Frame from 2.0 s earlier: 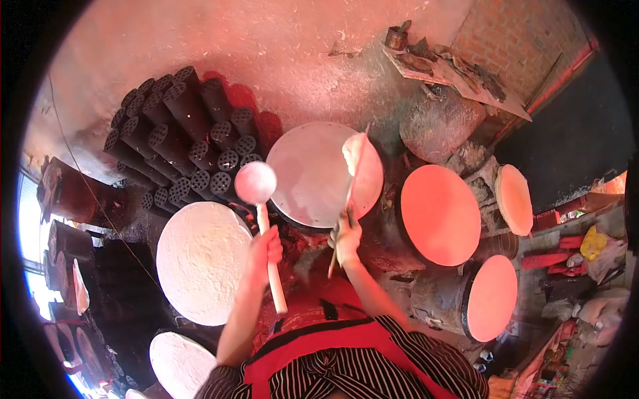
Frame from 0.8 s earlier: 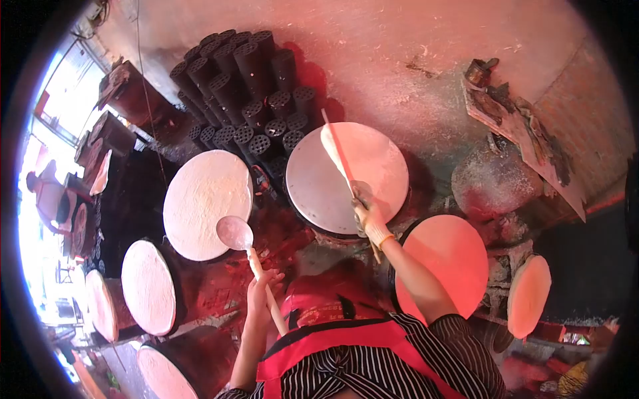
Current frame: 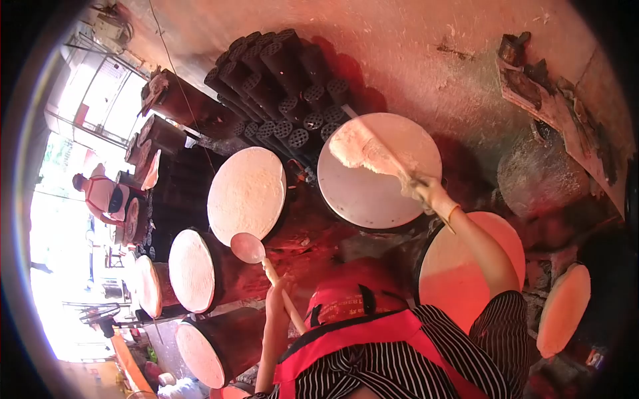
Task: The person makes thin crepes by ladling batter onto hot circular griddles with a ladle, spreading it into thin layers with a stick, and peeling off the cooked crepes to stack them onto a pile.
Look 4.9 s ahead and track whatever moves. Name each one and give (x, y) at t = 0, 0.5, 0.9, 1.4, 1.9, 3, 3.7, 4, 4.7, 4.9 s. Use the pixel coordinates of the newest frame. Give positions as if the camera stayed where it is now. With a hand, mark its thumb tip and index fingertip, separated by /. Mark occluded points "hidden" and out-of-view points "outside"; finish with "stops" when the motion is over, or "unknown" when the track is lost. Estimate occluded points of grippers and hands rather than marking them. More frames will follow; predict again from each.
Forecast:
metal ladle with pale handle: (270, 271) (269, 277) (264, 256) (219, 263) (210, 268) (248, 282) (278, 281) (276, 268) (308, 218) (333, 213)
long flat wooden spreading stick: (397, 165) (374, 184) (403, 214) (310, 189) (311, 215) (357, 239) (368, 211) (350, 219) (365, 230) (354, 242)
left hand: (284, 276)/(288, 273) (286, 283)/(288, 279) (275, 269)/(280, 267) (226, 276)/(232, 270) (217, 282)/(224, 276) (254, 296)/(262, 296) (286, 292)/(286, 294) (281, 275)/(279, 277) (314, 224)/(311, 225) (337, 216)/(336, 216)
right hand: (413, 182)/(409, 176) (399, 207)/(393, 200) (400, 230)/(404, 221) (303, 220)/(316, 209) (300, 226)/(309, 219) (359, 261)/(360, 253) (373, 234)/(376, 227) (345, 238)/(356, 225) (362, 273)/(371, 261) (344, 264)/(355, 254)

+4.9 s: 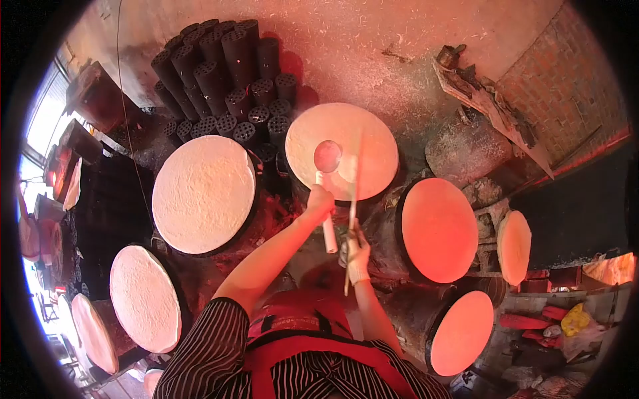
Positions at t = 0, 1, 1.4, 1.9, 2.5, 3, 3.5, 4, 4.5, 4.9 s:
metal ladle with pale handle: (323, 187) (260, 357) outside outside outside outside outside outside outside outside
long flat wooden spreading stick: (353, 207) (262, 221) (173, 390) outside outside hidden outside outside hidden outside
thin round crepe: (152, 382) (152, 382) (152, 382) (152, 382) outside outside (87, 360) (96, 339) stops
left hand: (329, 188)/(326, 189) (265, 352)/(266, 354) outside outside outside outside outside outside outside outside
right hand: (351, 229)/(354, 221) (285, 267)/(283, 267) (203, 375)/(203, 368) (166, 398)/(164, 394) outside/(146, 398) unknown

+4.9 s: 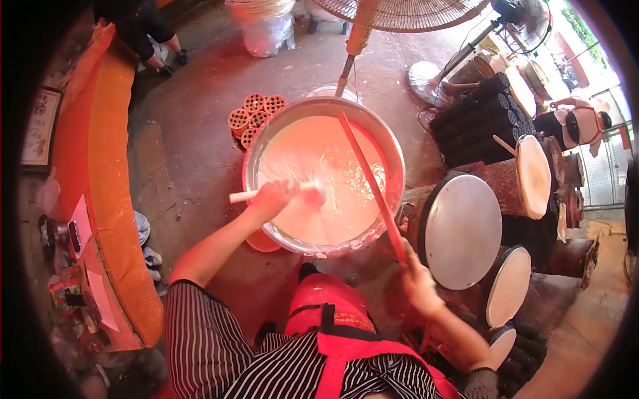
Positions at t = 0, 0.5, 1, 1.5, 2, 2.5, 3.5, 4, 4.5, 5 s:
metal ladle with pale handle: (285, 192) (348, 190) (288, 211) (340, 223) (382, 143) (510, 237) (531, 273) (407, 290) (397, 292) (421, 313)
long flat wooden spreading stick: (377, 195) (353, 255) (365, 236) (351, 231) (431, 203) (530, 266) (486, 296) (481, 273) (482, 257) (486, 257)
left hand: (288, 194)/(292, 187) (347, 182)/(352, 190) (293, 217)/(296, 208) (343, 222)/(347, 225) (374, 139)/(370, 150) (503, 247)/(501, 232) (523, 284)/(517, 289) (415, 300)/(410, 303) (404, 305)/(399, 304) (428, 322)/(428, 317)
right hand: (405, 261)/(406, 236) (363, 292)/(369, 270) (375, 296)/(384, 275) (353, 288)/(365, 267) (410, 293)/(432, 285) (505, 315)/(519, 301) (486, 300)/(491, 291) (480, 284)/(482, 274) (481, 264)/(486, 255) (482, 266)/(484, 256)

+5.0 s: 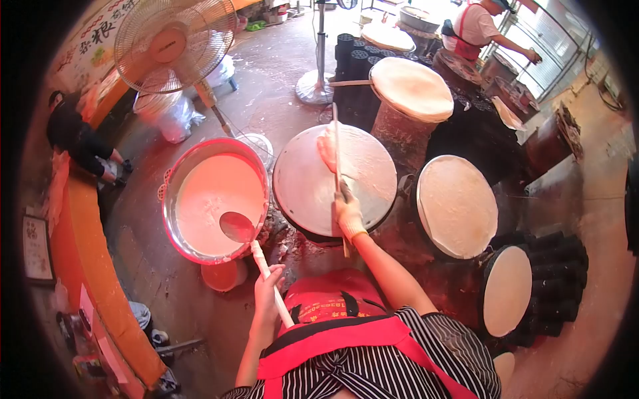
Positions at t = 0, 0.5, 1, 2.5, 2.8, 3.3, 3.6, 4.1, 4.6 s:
metal ladle with pale handle: (259, 256) (265, 276) (258, 279) (167, 291) (168, 285) (196, 290) (222, 289) (251, 284) (254, 270)
long flat wooden spreading stick: (338, 180) (356, 186) (358, 186) (257, 191) (262, 249) (307, 247) (303, 247) (364, 240) (349, 244)
left hand: (278, 267)/(279, 262) (285, 280)/(284, 275) (279, 282)/(279, 277) (179, 306)/(182, 302) (177, 298)/(182, 294) (207, 306)/(213, 301) (236, 305)/(242, 299) (268, 300)/(270, 298) (261, 281)/(262, 282)
right hand: (336, 189)/(342, 180) (370, 196)/(365, 188) (381, 200)/(372, 192) (250, 195)/(245, 200) (258, 251)/(260, 249) (310, 261)/(307, 264) (313, 270)/(310, 270) (377, 268)/(375, 257) (345, 255)/(354, 244)

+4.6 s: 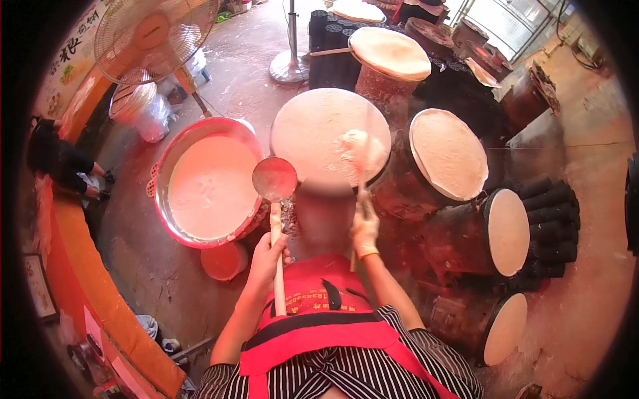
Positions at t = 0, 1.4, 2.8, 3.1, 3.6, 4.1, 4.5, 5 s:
metal ladle with pale handle: (276, 221) (265, 186) (407, 151) (376, 92) (347, 59) (483, 110) (497, 160) (526, 118)
long flat wooden spreading stick: (360, 190) (331, 189) (448, 40) (479, 14) (441, 63) (490, 111) (499, 206) (499, 190)
thin round crepe: (448, 154) (448, 154) (474, 99) (430, 34) (389, 54) stops
left hand: (285, 232)/(284, 234) (267, 192)/(263, 194) (407, 156)/(411, 158) (379, 96)/(381, 99) (352, 62)/(351, 66) (479, 114)/(476, 107) (497, 168)/(492, 162) (526, 131)/(522, 132)
right hand: (358, 201)/(365, 189) (334, 219)/(338, 208) (480, 70)/(479, 69) (472, 11)/(468, 13) (425, 64)/(426, 67) (514, 163)/(517, 145) (495, 231)/(496, 222) (494, 199)/(496, 194)

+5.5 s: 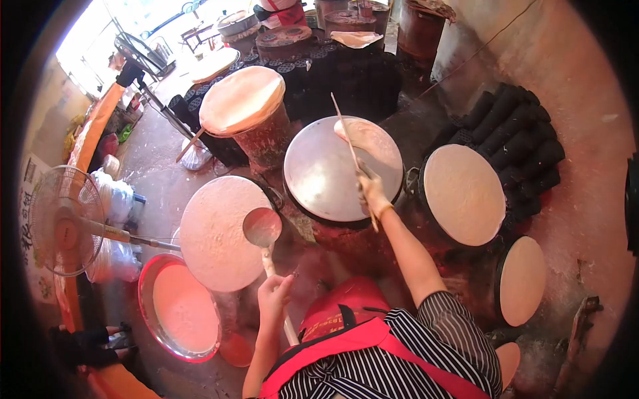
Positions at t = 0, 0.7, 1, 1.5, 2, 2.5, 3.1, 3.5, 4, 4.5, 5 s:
metal ladle with pale handle: (270, 266) (304, 267) (329, 269) (335, 278) (335, 286) (266, 285) (212, 325) (241, 317) (306, 294) (314, 289) (306, 286)
long flat wooden spreading stick: (354, 162) (390, 173) (370, 168) (367, 171) (373, 190) (381, 244) (309, 232) (311, 239) (379, 233) (394, 191) (379, 208)
left hand: (287, 272)/(291, 281) (307, 267)/(322, 268) (333, 270)/(344, 269) (340, 280)/(352, 280) (339, 285)/(350, 287) (273, 291)/(283, 295) (221, 330)/(229, 332) (248, 323)/(257, 324) (315, 300)/(324, 301) (311, 292)/(318, 286) (310, 292)/(317, 293)
right hand: (360, 172)/(360, 161) (396, 179)/(392, 174) (387, 177)/(378, 175) (388, 176)/(378, 175) (411, 196)/(401, 193) (405, 279)/(396, 270) (310, 244)/(310, 239) (316, 253)/(315, 242) (391, 245)/(385, 241) (397, 195)/(391, 196) (379, 211)/(378, 201)

